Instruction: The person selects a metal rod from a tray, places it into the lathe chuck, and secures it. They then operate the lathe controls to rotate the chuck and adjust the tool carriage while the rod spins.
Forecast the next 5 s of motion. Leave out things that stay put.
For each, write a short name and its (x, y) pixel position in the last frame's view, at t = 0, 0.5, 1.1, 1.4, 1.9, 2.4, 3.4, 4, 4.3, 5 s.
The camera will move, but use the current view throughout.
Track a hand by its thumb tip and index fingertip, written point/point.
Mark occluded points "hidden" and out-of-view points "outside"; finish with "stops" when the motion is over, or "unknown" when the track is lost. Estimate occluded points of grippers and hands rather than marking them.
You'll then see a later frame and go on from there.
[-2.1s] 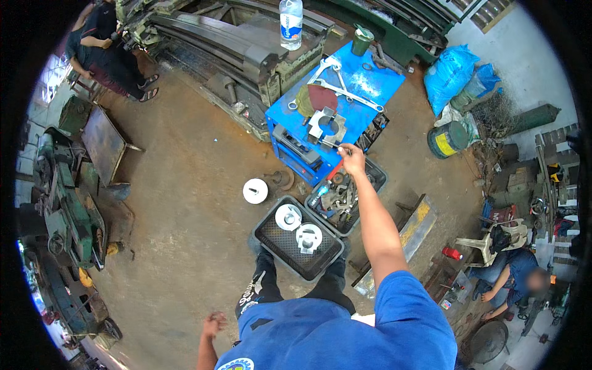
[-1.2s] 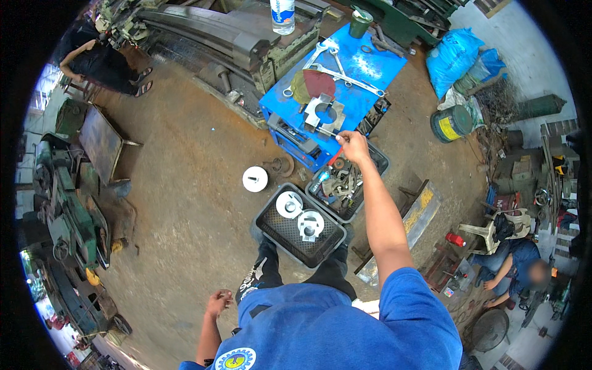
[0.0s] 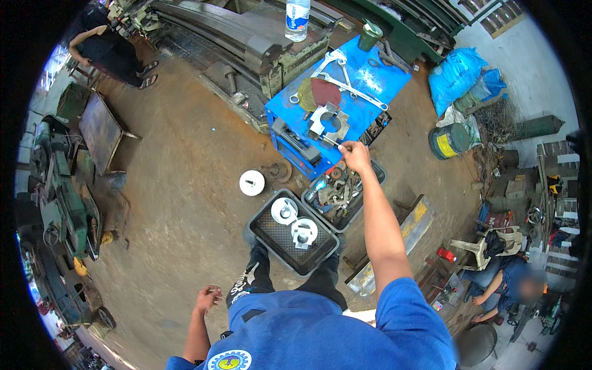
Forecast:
short steel rod: (333, 142) (335, 142) (339, 143) (323, 152) (306, 184) (282, 231) (338, 185) (332, 140) stops
short steel rod: hidden hidden hidden hidden (248, 221) (265, 234) (229, 253) (221, 288) (218, 299) hidden
left hand: (219, 290)/(219, 289) (223, 292)/(223, 291) (227, 296)/(227, 294) (230, 265)/(229, 262) (258, 219)/(268, 219) (280, 237)/(279, 229) (232, 256)/(235, 255) (236, 322)/(237, 318) (220, 301)/(222, 299) (230, 304)/(232, 303)
right hand: (340, 148)/(343, 147) (341, 147)/(346, 146) (344, 148)/(348, 148) (325, 165)/(326, 166) (290, 246)/(287, 234) (286, 234)/(281, 226) (337, 188)/(332, 186) (338, 145)/(338, 142) stops

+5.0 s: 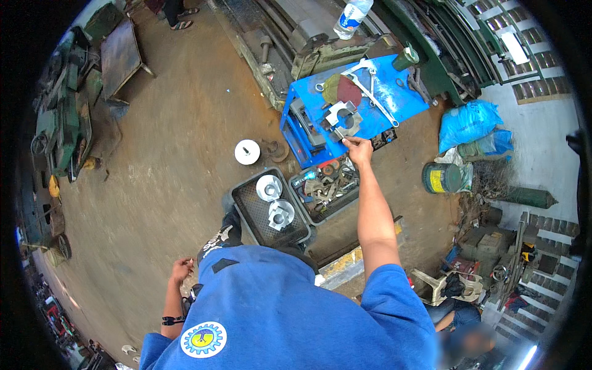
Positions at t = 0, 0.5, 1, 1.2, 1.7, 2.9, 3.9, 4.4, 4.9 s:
short steel rod: (340, 135) (344, 135) (345, 136) (344, 136) (341, 134) (307, 271) (307, 238) (309, 219) (322, 221)
short steel rod: hidden hidden hidden hidden hidden hidden (237, 200) (273, 206) (282, 207)
left hand: (193, 260)/(195, 260) (193, 262)/(195, 262) (194, 261)/(196, 262) (194, 261)/(196, 262) (194, 256)/(195, 255) (258, 214)/(260, 214) (237, 204)/(240, 204) (272, 213)/(275, 211) (295, 223)/(299, 217)
right hand: (344, 140)/(348, 139) (345, 140)/(350, 137) (346, 139)/(350, 138) (346, 139)/(349, 137) (341, 142)/(344, 140) (307, 271)/(307, 272) (304, 243)/(307, 236) (312, 218)/(307, 215) (330, 227)/(331, 217)

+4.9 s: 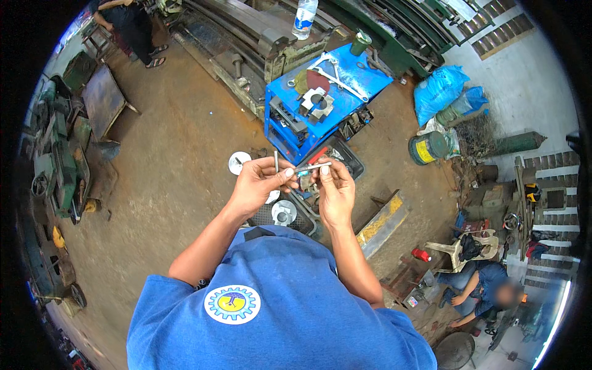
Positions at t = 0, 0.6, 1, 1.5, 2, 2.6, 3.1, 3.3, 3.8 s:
short steel rod: (314, 166) (307, 182) (284, 207) (288, 203) (295, 183) (312, 185) (288, 193) stops
short steel rod: (277, 162) (266, 171) (270, 193) (273, 188) (269, 171) (278, 181) (266, 187) (271, 183) (279, 180)
left hand: (290, 172)/(294, 169) (285, 180)/(288, 175) (279, 203)/(277, 204) (282, 199)/(281, 200) (283, 181)/(285, 178) (290, 191)/(293, 190) (273, 194)/(278, 192) (272, 190)/(277, 189) (279, 188)/(285, 188)
right hand: (321, 170)/(320, 163) (301, 186)/(305, 178) (289, 211)/(285, 205) (292, 209)/(290, 205) (303, 191)/(301, 185) (300, 189)/(297, 185) (290, 201)/(287, 201) (288, 202)/(284, 196) (295, 197)/(291, 192)

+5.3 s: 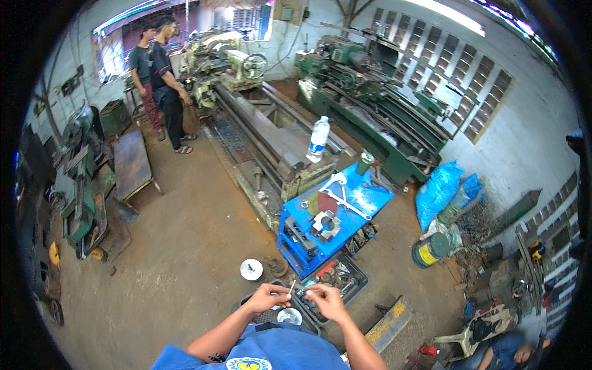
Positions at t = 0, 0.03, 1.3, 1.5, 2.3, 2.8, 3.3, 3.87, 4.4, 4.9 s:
short steel rod: (303, 290) (300, 294) (326, 239) (326, 237) (328, 237) (326, 237) (340, 218) (342, 263) (329, 269) (328, 275)
short steel rod: (291, 288) (293, 288) (215, 356) (207, 362) (217, 361) (210, 356) (213, 299) (319, 255) (324, 268) (323, 274)
left hand: (290, 297)/(293, 294) (290, 297)/(293, 295) outside (208, 367)/(207, 367) (219, 366)/(218, 366) (211, 361)/(212, 361) (215, 308)/(215, 307) (317, 277)/(324, 260) (320, 290)/(325, 275) (318, 295)/(324, 282)
right hand: (313, 291)/(311, 287) (312, 292)/(310, 288) (331, 242)/(332, 241) (329, 241)/(331, 239) (331, 240)/(333, 239) (330, 240)/(332, 239) (344, 230)/(336, 229) (333, 282)/(333, 274) (324, 291)/(327, 284) (324, 296)/(325, 290)

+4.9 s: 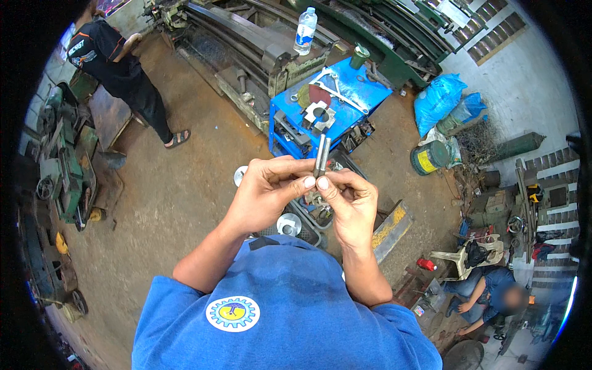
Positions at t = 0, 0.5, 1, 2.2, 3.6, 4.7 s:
short steel rod: (325, 156) (327, 160) (373, 173) (352, 251) (363, 254) (366, 262)
short steel rod: (319, 155) (322, 160) (308, 150) (320, 134) (320, 132) (324, 131)
left hand: (315, 183)/(321, 166) (318, 187)/(326, 171) (310, 163)/(312, 160) (326, 135)/(324, 135) stops
right hand: (322, 184)/(323, 177) (324, 187)/(324, 181) (364, 191)/(362, 189) (351, 260)/(350, 261) (360, 262)/(360, 262) (363, 270)/(362, 271)

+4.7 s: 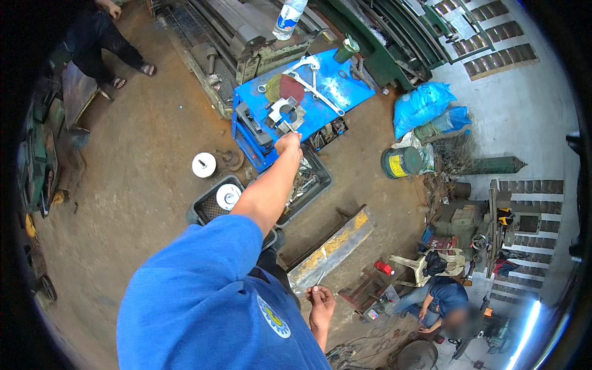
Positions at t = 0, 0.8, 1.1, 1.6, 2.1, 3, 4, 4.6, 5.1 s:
short steel rod: (319, 280) (297, 234) (291, 233) (293, 234) (296, 236) (314, 263) (321, 258) (321, 261) (295, 279)
short steel rod: (290, 128) (338, 54) (316, 27) (338, 34) (347, 54) (290, 129) (287, 129) (286, 129) (260, 268)
left hand: (295, 132)/(294, 132) (316, 96)/(308, 70) (299, 104)/(283, 65) (305, 123)/(280, 65) (329, 111)/(321, 72) (295, 132)/(294, 132) (294, 131)/(295, 133) (293, 130)/(293, 133) (252, 264)/(255, 263)
right hand: (316, 288)/(314, 288) (295, 245)/(295, 243) (289, 245)/(289, 242) (290, 245)/(291, 242) (293, 247)/(292, 245) (312, 272)/(311, 271) (319, 267)/(318, 266) (318, 270)/(317, 270) (294, 280)/(294, 278)

